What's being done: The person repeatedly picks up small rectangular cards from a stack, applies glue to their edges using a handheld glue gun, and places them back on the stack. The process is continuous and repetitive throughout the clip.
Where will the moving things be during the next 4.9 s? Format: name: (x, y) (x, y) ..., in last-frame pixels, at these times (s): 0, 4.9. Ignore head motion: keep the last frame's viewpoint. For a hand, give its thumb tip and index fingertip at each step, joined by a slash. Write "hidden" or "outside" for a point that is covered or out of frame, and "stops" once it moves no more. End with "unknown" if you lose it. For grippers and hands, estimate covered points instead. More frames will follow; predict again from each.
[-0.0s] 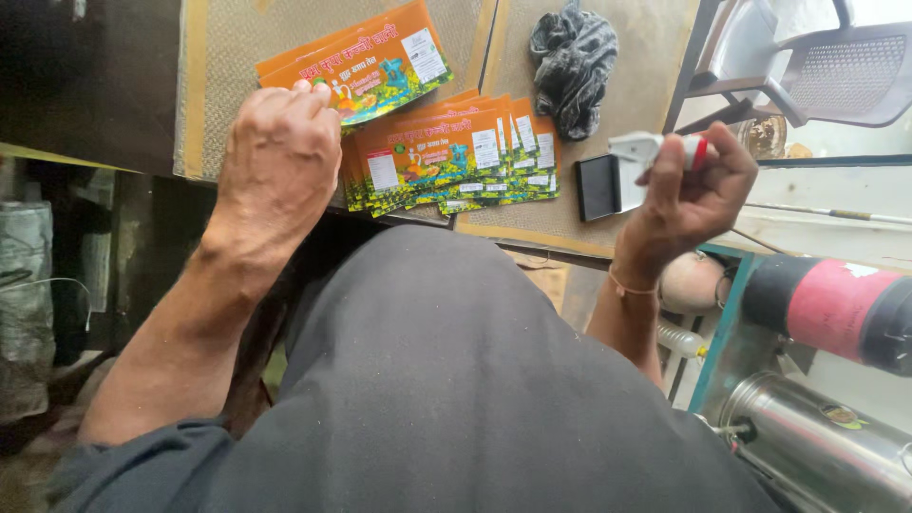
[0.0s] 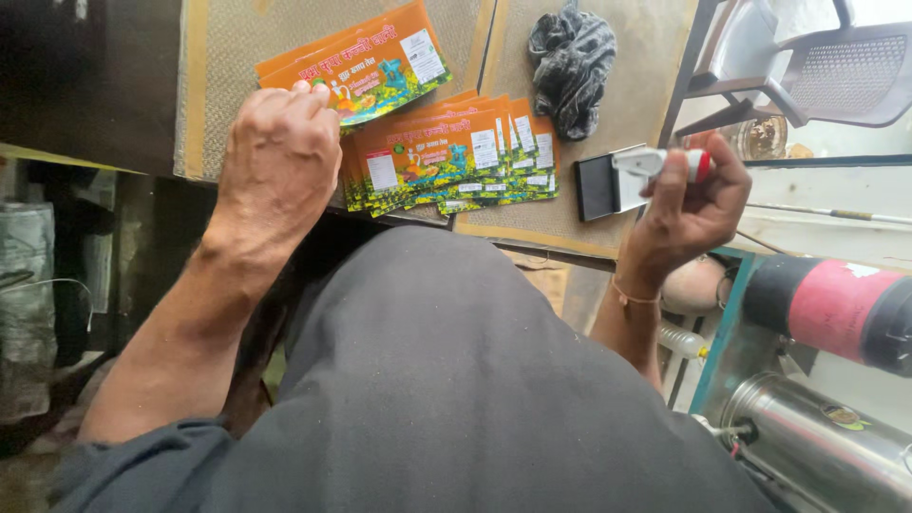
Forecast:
white and red hand stamp: (661, 162) (645, 189)
orange printed label card: (363, 68) (338, 103)
left hand: (325, 119)/(321, 132) (272, 97)/(259, 106)
right hand: (676, 154)/(714, 143) (658, 180)/(695, 163)

